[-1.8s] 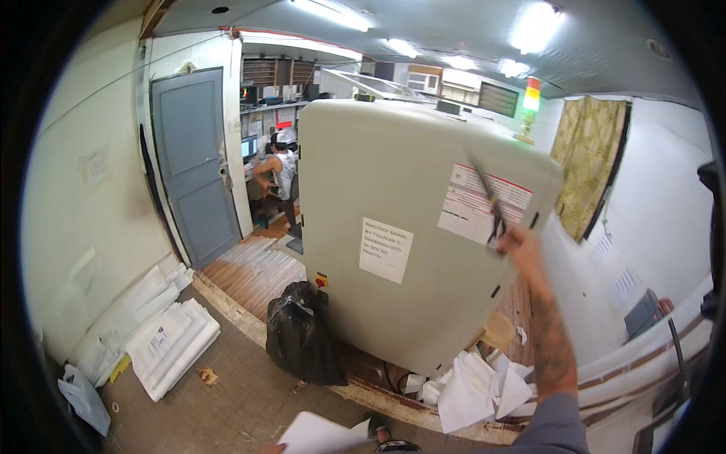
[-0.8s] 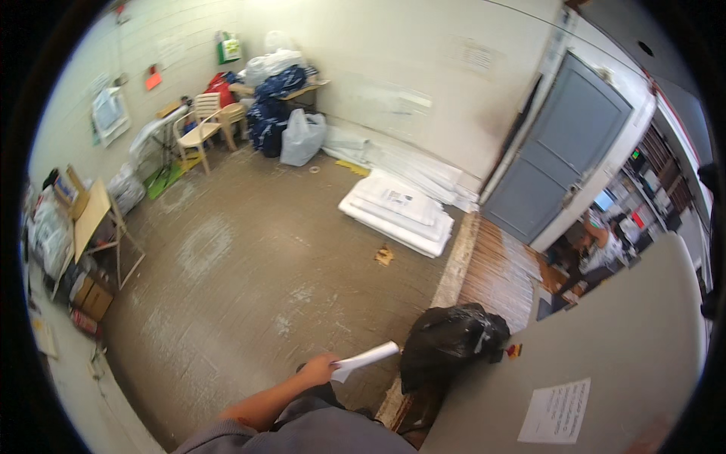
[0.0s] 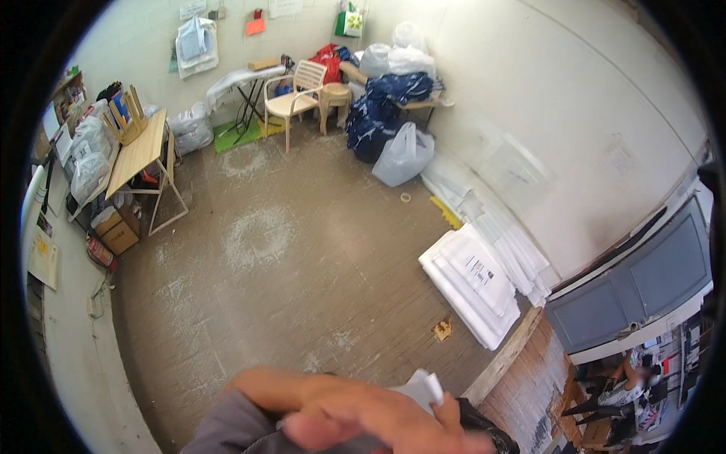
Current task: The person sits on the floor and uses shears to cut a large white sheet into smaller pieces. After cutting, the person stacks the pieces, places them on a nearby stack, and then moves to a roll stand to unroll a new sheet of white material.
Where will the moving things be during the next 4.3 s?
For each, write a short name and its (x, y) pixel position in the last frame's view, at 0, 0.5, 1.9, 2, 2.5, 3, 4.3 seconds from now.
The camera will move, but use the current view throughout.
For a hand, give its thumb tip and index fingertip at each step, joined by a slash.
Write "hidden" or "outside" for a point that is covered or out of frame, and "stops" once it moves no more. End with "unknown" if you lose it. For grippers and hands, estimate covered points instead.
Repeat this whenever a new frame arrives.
small white paper scrap: (420, 390) (432, 290) (358, 248) (400, 250) (390, 238) (379, 223) hidden
roll of masking tape: (405, 197) (405, 197) (405, 197) (405, 202) (403, 186) (347, 134) (302, 414)
left hand: (286, 448)/outside (443, 265)/(451, 248) (388, 244)/(381, 252) (403, 242)/(398, 252) (438, 227)/(443, 240) (398, 234)/(398, 242) (424, 339)/(425, 338)
right hand: (428, 404)/(439, 400) (414, 293)/(414, 288) (404, 211)/(402, 213) (401, 213)/(399, 214) (403, 189)/(403, 189) (351, 135)/(352, 135) (293, 415)/(292, 412)

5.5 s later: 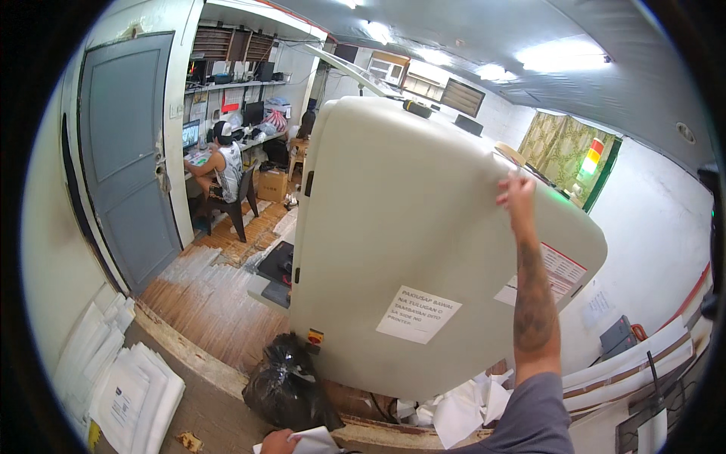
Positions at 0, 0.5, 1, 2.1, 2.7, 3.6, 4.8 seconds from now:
small white paper scrap: (309, 442) (283, 409) (275, 408) (294, 424) (310, 432) (301, 410) outside
left hand: (299, 438)/(292, 438) (325, 420)/(320, 413) (312, 420)/(308, 407) (302, 431)/(305, 419) (301, 433)/(300, 425) (298, 404)/(303, 388) outside
right hand: (511, 171)/(512, 180) (327, 428)/(326, 411) (324, 431)/(322, 424) (318, 440)/(322, 431) (315, 438)/(317, 430) (305, 432)/(310, 425) outside

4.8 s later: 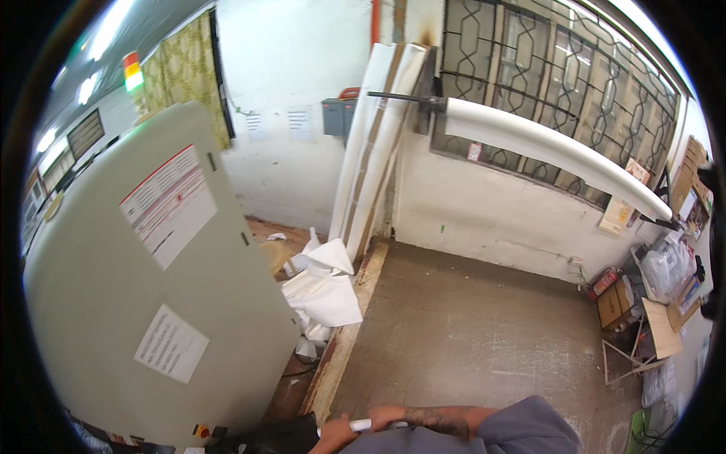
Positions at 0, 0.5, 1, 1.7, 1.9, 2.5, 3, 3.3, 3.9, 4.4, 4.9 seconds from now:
small white paper scrap: (361, 426) (383, 385) (360, 295) hidden hidden hidden hidden hidden hidden hidden hidden
large roll of white sheet material: (567, 153) (567, 153) (567, 153) (567, 153) (567, 153) (567, 153) (567, 153) (567, 153) (580, 200) (598, 204) (611, 200)
left hand: (363, 431)/(348, 421) (380, 385)/(377, 384) (364, 281)/(364, 283) (321, 212)/(318, 199) (373, 187)/(384, 184) (544, 161)/(565, 191) (563, 192)/(563, 197) (560, 168)/(556, 171) (549, 234)/(544, 238) (549, 242)/(548, 245) (566, 219)/(569, 221)
right hand: (372, 433)/(376, 426) (400, 395)/(405, 390) (358, 307)/(361, 285) (453, 379)/(454, 384) (437, 356)/(441, 359) (454, 426)/(449, 430) (528, 373)/(524, 376) (546, 385)/(541, 387) (597, 267)/(598, 253) (589, 258)/(591, 246) (601, 246)/(608, 236)

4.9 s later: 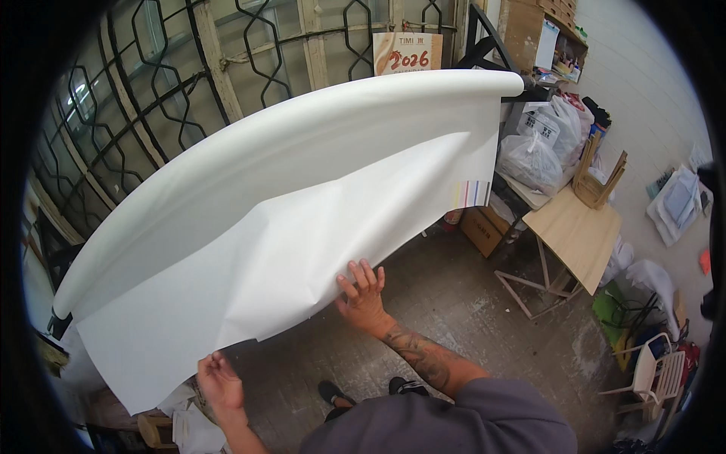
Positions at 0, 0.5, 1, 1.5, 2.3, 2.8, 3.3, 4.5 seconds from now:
large roll of white sheet material: (289, 210) (288, 198) (240, 225) (334, 192) (368, 174) (199, 241) (122, 276) (126, 269)
left hand: (206, 357)/(208, 363) (270, 359)/(273, 358) (305, 315)/(304, 304) (284, 323)/(285, 320) (295, 309)/(292, 315) (304, 284)/(287, 268) (287, 253)/(282, 234) (240, 258)/(242, 253)
right hand: (343, 296)/(337, 280) (355, 288)/(349, 277) (370, 282)/(358, 273) (485, 229)/(484, 217) (523, 202)/(519, 177) (354, 258)/(345, 251) (328, 247)/(314, 235) (328, 207)/(319, 202)

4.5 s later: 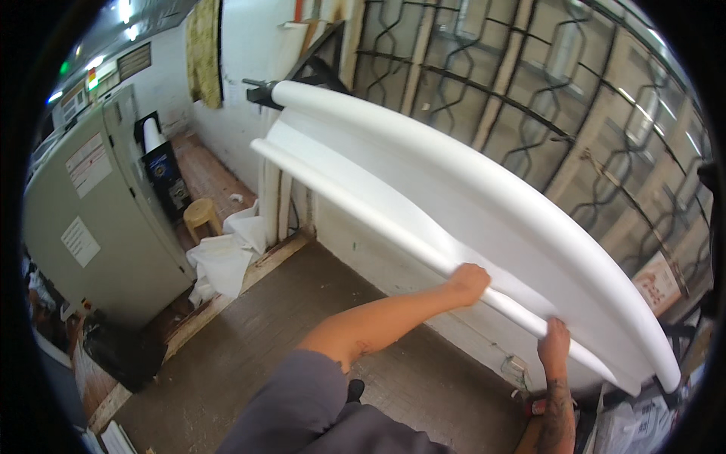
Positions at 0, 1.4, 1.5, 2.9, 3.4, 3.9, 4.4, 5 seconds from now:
large roll of white sheet material: (471, 221) (407, 439) (407, 439) (401, 431) outside outside outside outside
left hand: (469, 288)/(474, 287) outside outside outside outside outside stops
right hand: (543, 336)/(545, 327) outside outside outside outside unknown

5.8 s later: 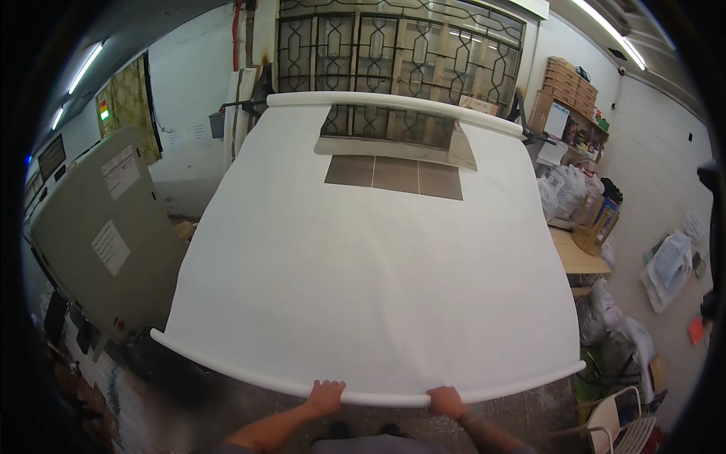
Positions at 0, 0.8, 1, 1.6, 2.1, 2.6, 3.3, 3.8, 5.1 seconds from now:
large roll of white sheet material: (380, 244) (387, 245) (393, 256) (382, 287) (380, 298) (358, 292) (341, 289) (329, 274) (466, 313)
left hand: (336, 401)/(336, 393) (323, 392)/(325, 387) (323, 430)/(325, 427) (324, 446)/(323, 437) (328, 416)/(326, 405) (336, 404)/(338, 393) (326, 407)/(327, 400) (327, 382)/(327, 373) (352, 406)/(342, 391)
right hand: (432, 410)/(431, 399) (446, 390)/(444, 386) (441, 431)/(439, 427) (432, 445)/(428, 437) (425, 426)/(425, 416) (428, 398)/(428, 387) (419, 405)/(422, 394) (424, 399)/(426, 390) (404, 430)/(405, 424)

